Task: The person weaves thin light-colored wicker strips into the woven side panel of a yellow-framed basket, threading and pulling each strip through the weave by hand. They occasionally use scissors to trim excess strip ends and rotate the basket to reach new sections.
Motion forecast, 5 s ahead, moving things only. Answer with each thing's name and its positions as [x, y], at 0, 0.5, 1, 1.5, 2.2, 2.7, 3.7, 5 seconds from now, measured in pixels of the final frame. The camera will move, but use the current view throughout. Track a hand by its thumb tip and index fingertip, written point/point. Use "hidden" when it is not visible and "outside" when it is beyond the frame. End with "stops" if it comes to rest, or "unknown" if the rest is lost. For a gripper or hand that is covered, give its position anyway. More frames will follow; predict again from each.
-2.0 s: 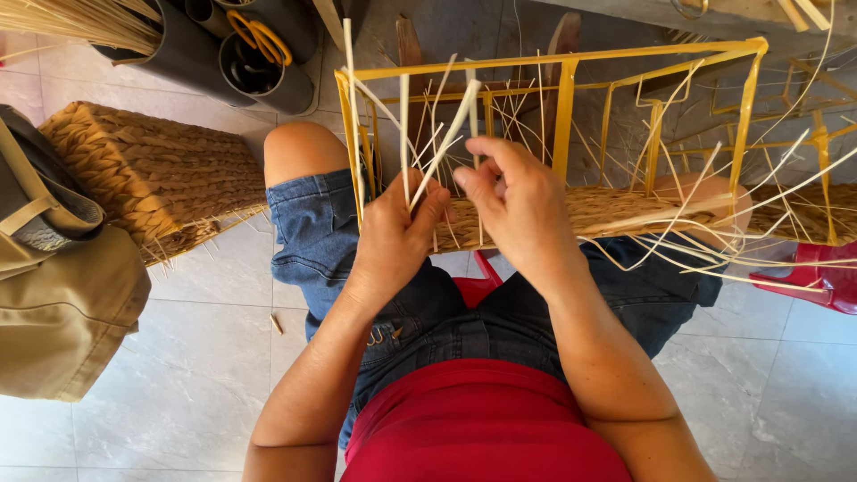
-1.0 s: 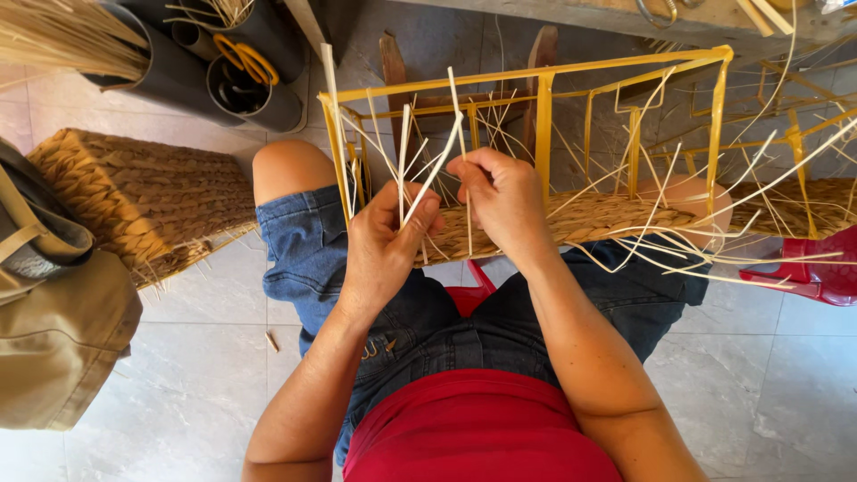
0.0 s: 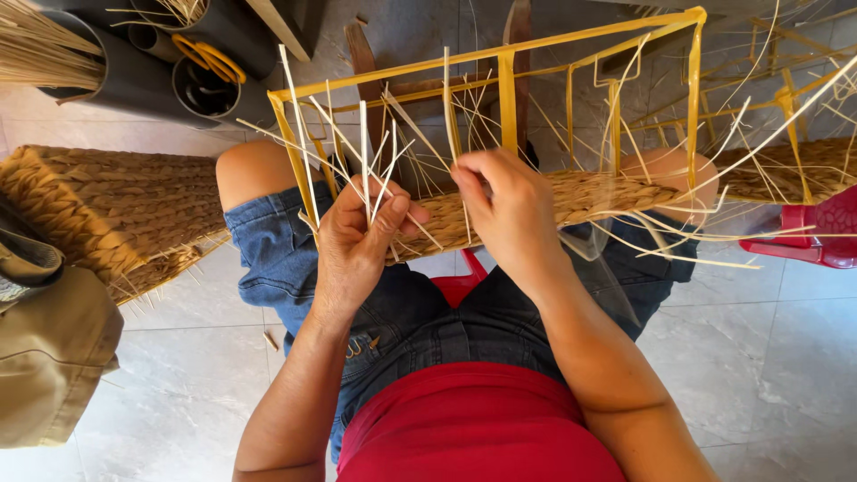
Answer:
yellow-framed wicker basket: [502, 154] [502, 155] [501, 158] [499, 158] [512, 173] [518, 161] [486, 159] [490, 155]
left hand: [400, 202]/[404, 202] [385, 275]/[285, 245] [473, 236]/[463, 226] [471, 224]/[450, 168] [518, 288]/[530, 267] [544, 233]/[538, 225] [534, 207]/[519, 217] [551, 193]/[531, 197]
right hand: [459, 173]/[464, 166] [463, 143]/[452, 118] [491, 197]/[488, 166] [482, 142]/[482, 149] [563, 278]/[565, 260] [559, 224]/[585, 192] [525, 109]/[541, 68] [592, 131]/[628, 84]

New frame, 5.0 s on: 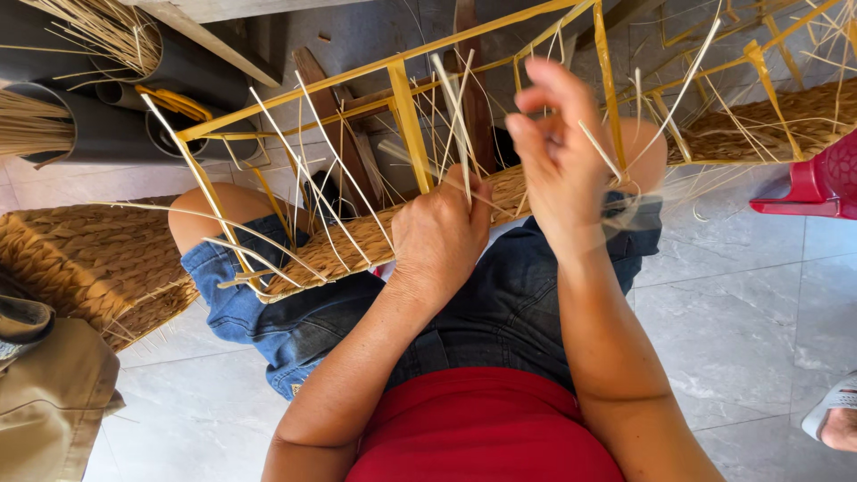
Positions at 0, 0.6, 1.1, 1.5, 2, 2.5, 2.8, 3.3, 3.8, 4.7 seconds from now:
left hand: [489, 185]/[471, 192] [471, 136]/[457, 160] [487, 217]/[470, 212] [490, 229]/[489, 219] [495, 222]/[484, 221] [488, 212]/[474, 176] [487, 208]/[474, 185] [480, 207]/[469, 199] [506, 214]/[487, 210] [514, 224]/[512, 222]
right hand: [512, 120]/[536, 71] [477, 171]/[474, 169] [470, 117]/[468, 154] [506, 152]/[480, 130] [496, 144]/[479, 111] [481, 89]/[470, 47] [506, 175]/[504, 137] [485, 190]/[491, 189] [473, 86]/[457, 90] [565, 149]/[538, 155]

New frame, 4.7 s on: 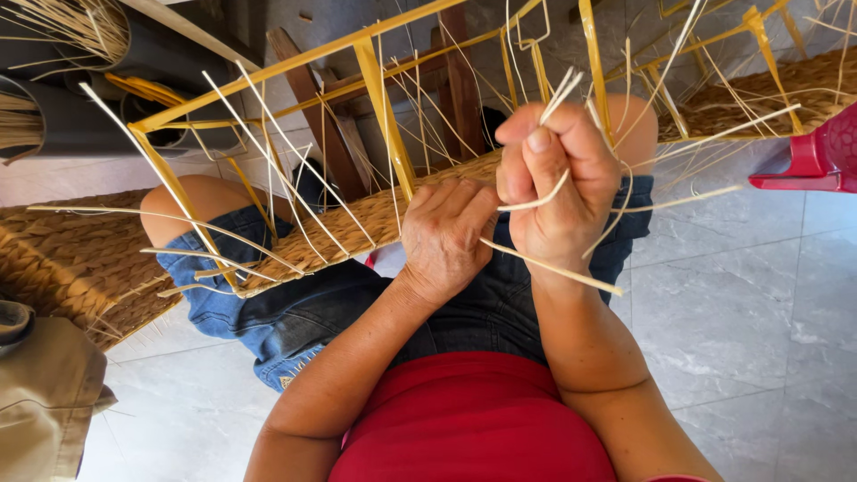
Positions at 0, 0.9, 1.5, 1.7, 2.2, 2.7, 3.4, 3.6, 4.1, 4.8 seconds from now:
left hand: [495, 207]/[492, 205] [498, 169]/[488, 166] [516, 171]/[499, 176] [515, 163]/[506, 170] [523, 200]/[525, 174] [515, 166]/[506, 176] [506, 152]/[507, 154] [515, 151]/[510, 146] [532, 163]/[523, 170] [509, 138]/[511, 145]
right hand: [538, 126]/[511, 133] [493, 77]/[491, 73] [607, 163]/[597, 159] [555, 208]/[551, 187] [530, 162]/[530, 154] [573, 220]/[573, 193] [518, 38]/[517, 65] [509, 30]/[507, 76] [597, 78]/[571, 69] [528, 56]/[538, 66]

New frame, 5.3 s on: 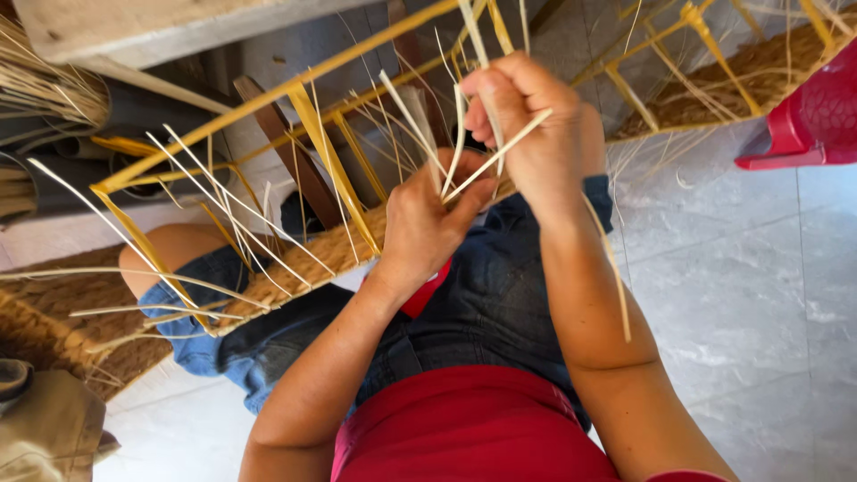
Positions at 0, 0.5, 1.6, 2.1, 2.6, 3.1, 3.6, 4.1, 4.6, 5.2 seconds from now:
left hand: [488, 185]/[474, 172] [506, 201]/[510, 184] [488, 138]/[488, 143] [477, 136]/[481, 140] [489, 148]/[486, 143] [534, 193]/[537, 178] [538, 195]/[548, 181] [536, 201]/[548, 191] [535, 171]/[538, 158] [495, 151]/[441, 72]
right hand: [485, 72]/[468, 88] [550, 123]/[520, 126] [559, 216]/[568, 187] [506, 87]/[514, 80] [503, 72]/[498, 67] [575, 149]/[565, 149] [599, 171]/[585, 175] [600, 186]/[584, 190] [609, 157]/[625, 118] [534, 194]/[561, 136]

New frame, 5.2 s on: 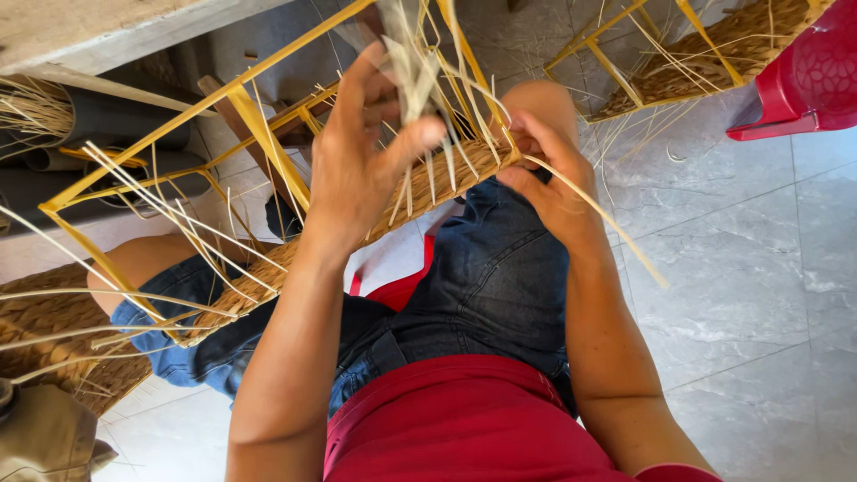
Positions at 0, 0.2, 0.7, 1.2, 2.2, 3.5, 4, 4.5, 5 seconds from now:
yellow-framed wicker basket: [295, 174] [293, 176] [238, 168] [152, 254] [288, 252] [293, 211] [266, 266] [279, 225] [297, 181]
left hand: [436, 138]/[377, 58] [432, 223]/[408, 167] [202, 159]/[194, 137] outside [185, 410]/[129, 385] [342, 298]/[311, 280] [425, 274]/[464, 234] [295, 157]/[366, 194] [145, 86]/[131, 65]
right hand: [500, 177]/[524, 114] [494, 148]/[506, 103] [522, 136]/[523, 106] [533, 244]/[533, 87] [558, 200]/[579, 177] [429, 194]/[427, 62] [362, 107]/[362, 137] [464, 237]/[478, 214] [365, 118]/[328, 74]

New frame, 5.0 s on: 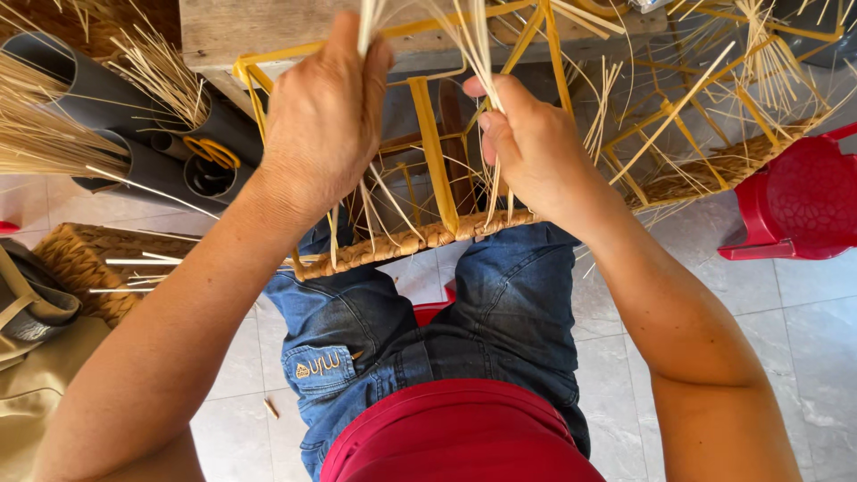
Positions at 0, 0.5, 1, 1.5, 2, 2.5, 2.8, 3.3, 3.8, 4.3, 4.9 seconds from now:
yellow-framed wicker basket: [428, 154] [430, 161] [428, 166] [422, 169] [344, 148] [397, 118] [414, 165] [406, 175] [408, 170] [420, 173] [411, 172]
left hand: [379, 63]/[374, 52] [360, 130]/[351, 121] [383, 137]/[341, 136] [548, 227]/[558, 198] [299, 58]/[296, 60] [150, 137]/[142, 134] [253, 255]/[250, 254] [279, 281]/[257, 261] [330, 234]/[327, 217] [334, 188]/[332, 170] [349, 197]/[344, 176]
right hand: [488, 120]/[471, 90] [484, 142]/[481, 120] [638, 136]/[654, 89] [550, 252]/[538, 245] [496, 220]/[506, 193] [753, 168]/[704, 106] [619, 195]/[585, 166] [593, 233]/[609, 217] [346, 257]/[347, 231] [330, 145]/[317, 147] [339, 135]/[322, 143]

